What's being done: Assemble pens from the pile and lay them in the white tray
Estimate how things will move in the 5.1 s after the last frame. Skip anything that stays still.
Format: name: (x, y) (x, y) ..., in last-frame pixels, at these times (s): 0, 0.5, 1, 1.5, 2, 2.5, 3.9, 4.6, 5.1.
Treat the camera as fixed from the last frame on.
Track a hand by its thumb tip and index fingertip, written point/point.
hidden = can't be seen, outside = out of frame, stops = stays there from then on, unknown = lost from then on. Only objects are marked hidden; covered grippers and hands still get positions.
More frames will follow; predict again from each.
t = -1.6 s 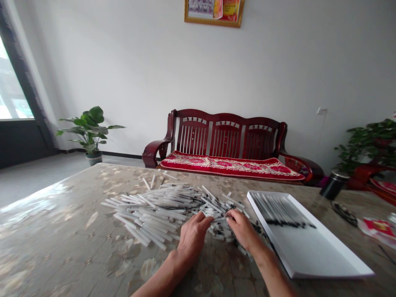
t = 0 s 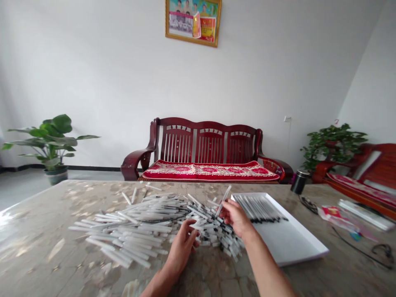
translucent pen with black cap: (223, 201) (250, 202) (251, 206) hidden hidden hidden hidden hidden hidden
left hand: (198, 228)/(197, 224) (194, 228)/(195, 226) (192, 225)/(192, 224) (190, 227)/(192, 226) (189, 228)/(191, 226) (190, 220)/(189, 225) (188, 220)/(184, 221) stops
right hand: (221, 202)/(219, 205) (250, 205)/(251, 209) (254, 208)/(252, 209) (217, 217)/(213, 216) (210, 219)/(208, 219) (204, 225)/(199, 226) (230, 212)/(226, 214) (228, 220)/(224, 220) (231, 227)/(229, 228)

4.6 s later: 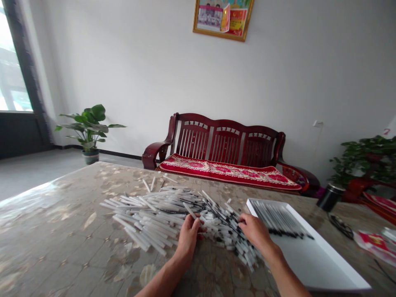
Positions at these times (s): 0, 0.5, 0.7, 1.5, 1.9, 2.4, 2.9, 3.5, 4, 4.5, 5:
translucent pen barrel: (191, 213) (190, 214) (190, 215) (187, 214) (187, 214) (197, 217) (200, 221) (199, 221) (200, 222) (204, 224) (207, 226)
small pen tip: hidden hidden hidden hidden hidden hidden hidden hidden (238, 225) (221, 227) (221, 231)
left hand: (202, 217)/(199, 217) (201, 216)/(198, 217) (202, 216)/(198, 217) (194, 211)/(190, 214) (197, 211)/(192, 215) (210, 220)/(204, 221) (211, 224)/(207, 225) (208, 221)/(204, 222) (211, 223)/(206, 223) (213, 223)/(208, 224) (215, 226)/(209, 226)
right hand: (243, 224)/(238, 223) (246, 232)/(244, 232) (247, 231)/(244, 233) (231, 231)/(225, 231) (230, 233)/(223, 233) (225, 234)/(221, 233) (235, 220)/(234, 224) (242, 232)/(236, 230) (240, 227)/(237, 228) (225, 231)/(219, 229) (223, 232)/(224, 231)

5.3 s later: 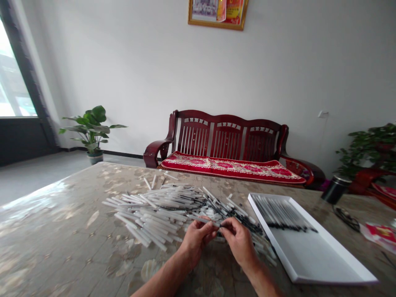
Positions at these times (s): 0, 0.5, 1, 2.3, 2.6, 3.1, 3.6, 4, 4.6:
right hand: (221, 227)/(221, 227) (221, 224)/(221, 228) (223, 221)/(222, 233) (220, 221)/(218, 229) (219, 223)/(217, 228) (217, 223)/(215, 227) (220, 224)/(217, 226) (225, 220)/(222, 236) (220, 224)/(220, 231)

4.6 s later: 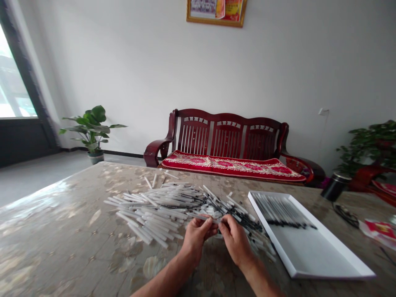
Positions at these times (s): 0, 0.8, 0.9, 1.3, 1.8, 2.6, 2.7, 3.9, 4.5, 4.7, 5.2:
translucent pen barrel: (207, 219) (208, 220) (207, 219) (207, 219) (212, 230) (201, 217) (201, 217) (203, 216) (206, 218) (207, 218) (209, 220)
pen cap with black clip: hidden hidden hidden hidden hidden hidden (239, 223) (225, 223) (220, 221) (220, 221) (220, 228)
left hand: (214, 219)/(210, 220) (214, 219)/(211, 220) (214, 219)/(211, 220) (215, 219)/(211, 221) (218, 221)/(222, 241) (208, 212)/(207, 218) (208, 212)/(207, 218) (209, 212)/(207, 217) (213, 217)/(210, 218) (212, 216)/(209, 218) (215, 219)/(212, 221)
right hand: (220, 221)/(220, 228) (222, 220)/(222, 233) (221, 220)/(220, 231) (220, 220)/(221, 232) (229, 218)/(233, 233) (242, 228)/(239, 224) (242, 225)/(239, 224) (228, 226)/(222, 222) (225, 227)/(217, 222) (224, 226)/(217, 220) (219, 231)/(219, 230)

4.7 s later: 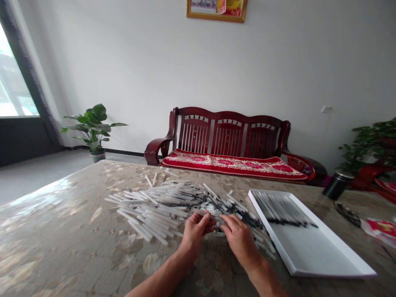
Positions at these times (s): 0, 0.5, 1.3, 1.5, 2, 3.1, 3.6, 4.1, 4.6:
translucent pen barrel: (207, 215) (209, 218) (214, 213) (228, 214) (259, 195) (286, 205) hidden hidden hidden
left hand: (212, 214)/(209, 216) (215, 217)/(212, 219) (205, 208)/(202, 209) (214, 217)/(209, 217) (214, 215)/(212, 219) (207, 211)/(205, 214) (205, 211)/(203, 214) (188, 208)/(190, 209) (189, 208)/(192, 209)
right hand: (224, 224)/(217, 218) (219, 229)/(219, 227) (226, 217)/(228, 218) (228, 215)/(227, 212) (258, 192)/(256, 193) (283, 202)/(279, 203) (230, 215)/(224, 213) (199, 201)/(197, 198) (194, 201)/(193, 201)

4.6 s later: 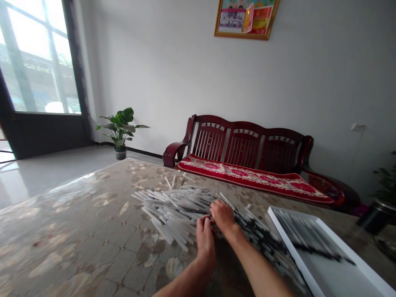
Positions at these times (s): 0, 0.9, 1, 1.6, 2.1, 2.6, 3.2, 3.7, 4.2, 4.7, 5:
translucent pen barrel: hidden (212, 220) (213, 220) (209, 215) (210, 215) (210, 216) (211, 216) (212, 215) (210, 215) (218, 219) (223, 225)
thin black ink refill: hidden hidden hidden hidden hidden hidden hidden hidden (239, 223) (234, 231) hidden
left hand: (209, 216)/(210, 217) (223, 219)/(220, 224) (223, 220)/(220, 222) (225, 219)/(221, 223) (226, 219)/(222, 224) (227, 219)/(223, 224) (226, 219)/(223, 223) (226, 218)/(222, 222) (220, 212)/(216, 217) (231, 222)/(226, 224) (234, 225)/(230, 230)
right hand: (212, 209)/(210, 210) (249, 225)/(244, 224) (252, 229)/(246, 227) (253, 235)/(251, 233) (255, 231)/(252, 232) (264, 231)/(262, 232) (265, 235)/(264, 233) (265, 238)/(264, 240) (251, 231)/(247, 232) (243, 233)/(238, 234) (244, 228)/(240, 215)

